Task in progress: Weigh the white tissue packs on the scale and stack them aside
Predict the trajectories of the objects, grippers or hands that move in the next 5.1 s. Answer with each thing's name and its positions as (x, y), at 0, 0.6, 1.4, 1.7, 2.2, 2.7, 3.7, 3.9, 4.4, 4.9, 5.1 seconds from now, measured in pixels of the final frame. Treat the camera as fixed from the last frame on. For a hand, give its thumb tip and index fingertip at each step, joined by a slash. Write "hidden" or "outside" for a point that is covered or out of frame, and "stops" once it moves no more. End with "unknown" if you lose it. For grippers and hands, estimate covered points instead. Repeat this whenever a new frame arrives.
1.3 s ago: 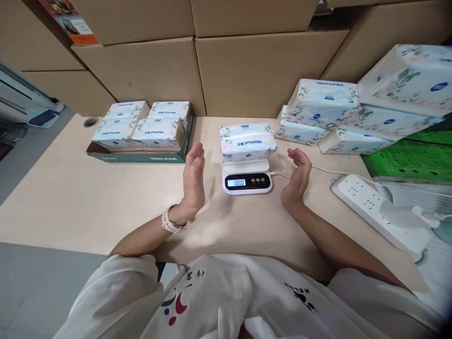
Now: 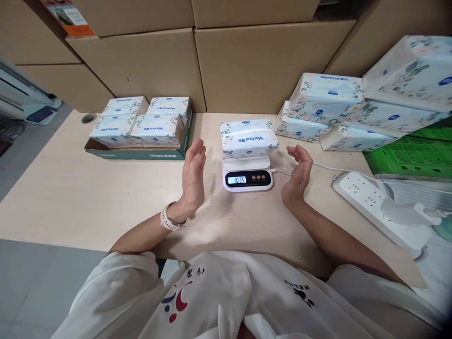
white floral tissue pack: (248, 139) (248, 139) (248, 139) (248, 139) (248, 134) (353, 58) (354, 63) stops
white floral tissue pack: (157, 130) (157, 130) (157, 130) (157, 130) (157, 130) (157, 130) (159, 132) (160, 134) (146, 115) (245, 132) (244, 142)
left hand: (201, 151)/(201, 140) (203, 152)/(201, 142) (204, 151)/(203, 143) (204, 151)/(204, 142) (229, 132)/(236, 121) (311, 57)/(328, 72) (134, 126)/(140, 132) (139, 131)/(142, 137) (123, 119)/(122, 112) (229, 169)/(220, 127) (232, 167)/(224, 135)
right hand: (298, 167)/(296, 147) (298, 167)/(295, 147) (296, 166)/(295, 147) (295, 165)/(296, 144) (268, 132)/(274, 118) (376, 40)/(390, 30) (166, 124)/(173, 127) (167, 130)/(173, 128) (162, 111)/(165, 101) (270, 135)/(269, 116) (267, 144)/(267, 128)

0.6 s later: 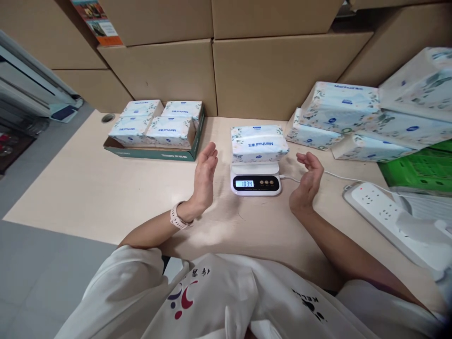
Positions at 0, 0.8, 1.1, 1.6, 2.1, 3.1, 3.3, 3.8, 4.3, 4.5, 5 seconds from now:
white floral tissue pack: (258, 144) (258, 144) (258, 144) (260, 139) (370, 68) (371, 73) stops
white floral tissue pack: (170, 132) (170, 132) (170, 132) (170, 132) (170, 132) (172, 133) (173, 135) (162, 117) (256, 137) (255, 147) (258, 144)
left hand: (215, 154)/(213, 144) (215, 154)/(215, 145) (215, 154)/(215, 145) (241, 136)/(248, 126) (327, 67)/(343, 81) (150, 127)/(154, 132) (153, 131)/(156, 137) (143, 120)/(142, 114) (240, 172)/(232, 131) (243, 170)/(235, 139) (193, 126)/(205, 126)
right hand: (308, 174)/(307, 154) (307, 173)/(306, 154) (306, 171)/(307, 151) (280, 138)/(286, 124) (395, 51)/(410, 41) (180, 126)/(186, 129) (181, 132)/(186, 130) (178, 114)/(181, 105) (282, 140)/(281, 122) (278, 149)/(278, 134) (337, 129)/(321, 119)

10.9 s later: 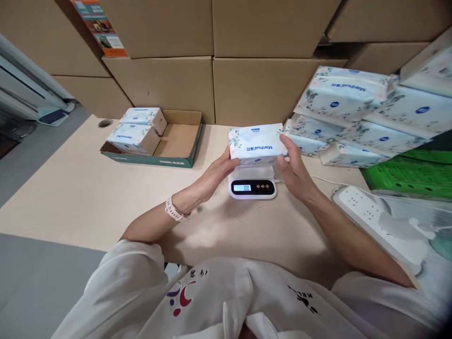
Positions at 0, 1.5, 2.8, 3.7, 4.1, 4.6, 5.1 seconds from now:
white floral tissue pack: (256, 144) (255, 151) (255, 151) (255, 151) (255, 151) (324, 101) hidden
left hand: (244, 158)/(246, 136) (187, 130)/(196, 129) (192, 134)/(202, 129) (211, 145)/(218, 143) (220, 151)/(220, 153) (286, 138)/(297, 103) unknown
right hand: (276, 159)/(277, 136) (331, 141)/(322, 119) (330, 138)/(322, 118) (287, 146)/(281, 133) (279, 146)/(268, 144) (309, 141)/(351, 93) unknown

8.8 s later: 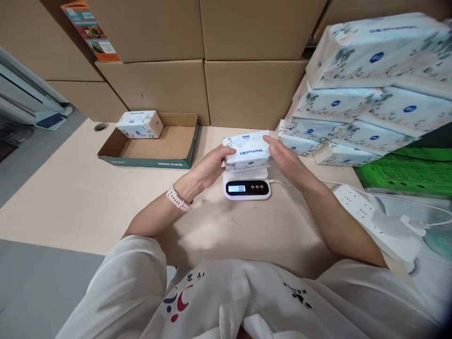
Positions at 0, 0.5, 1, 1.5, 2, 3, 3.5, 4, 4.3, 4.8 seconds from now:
white floral tissue pack: (247, 151) (249, 151) (249, 151) (249, 151) (249, 151) (249, 151) (249, 151) (248, 151) (256, 144) (324, 147)
left hand: (238, 152)/(238, 148) (187, 125)/(188, 131) (185, 125)/(190, 128) (196, 130)/(202, 134) (195, 130)/(204, 133) (209, 140)/(213, 144) (215, 146)/(216, 149) (224, 154)/(228, 155) (236, 159)/(246, 148) unknown
right hand: (266, 142)/(260, 137) (328, 130)/(320, 106) (332, 132)/(322, 107) (326, 128)/(313, 110) (331, 128)/(315, 109) (294, 133)/(284, 130) (284, 138)/(274, 138) (273, 145)/(266, 156) (270, 150)/(273, 140) (315, 167)/(329, 135)

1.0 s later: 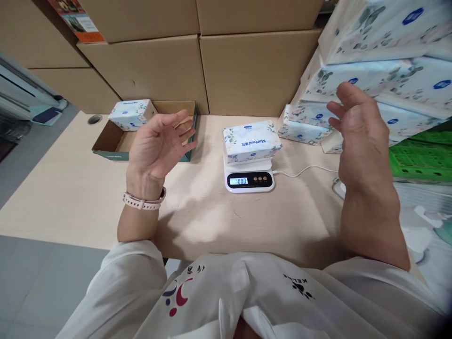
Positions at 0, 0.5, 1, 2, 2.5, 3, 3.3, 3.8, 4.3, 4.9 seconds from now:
white floral tissue pack: (251, 141) (251, 141) (251, 141) (251, 141) (251, 141) (250, 141) (259, 132) (334, 134) (313, 143) (306, 144)
white digital scale: (249, 169) (249, 169) (249, 169) (249, 169) (249, 169) (249, 169) (249, 169) (249, 169) (249, 169) (237, 179)
left hand: (179, 114)/(185, 117) (192, 119)/(199, 123) (191, 119)/(201, 122) (207, 130)/(212, 134) (214, 137)/(214, 139) (224, 145)/(228, 146) (236, 151)/(247, 137) unknown
right hand: (348, 115)/(336, 85) (342, 111)/(326, 90) (348, 110)/(329, 88) (302, 119)/(289, 116) (290, 125)/(278, 125) (277, 133)/(269, 146) (275, 139)/(277, 128) (323, 157)/(340, 120) (320, 159)/(332, 137) (264, 193)/(265, 198)

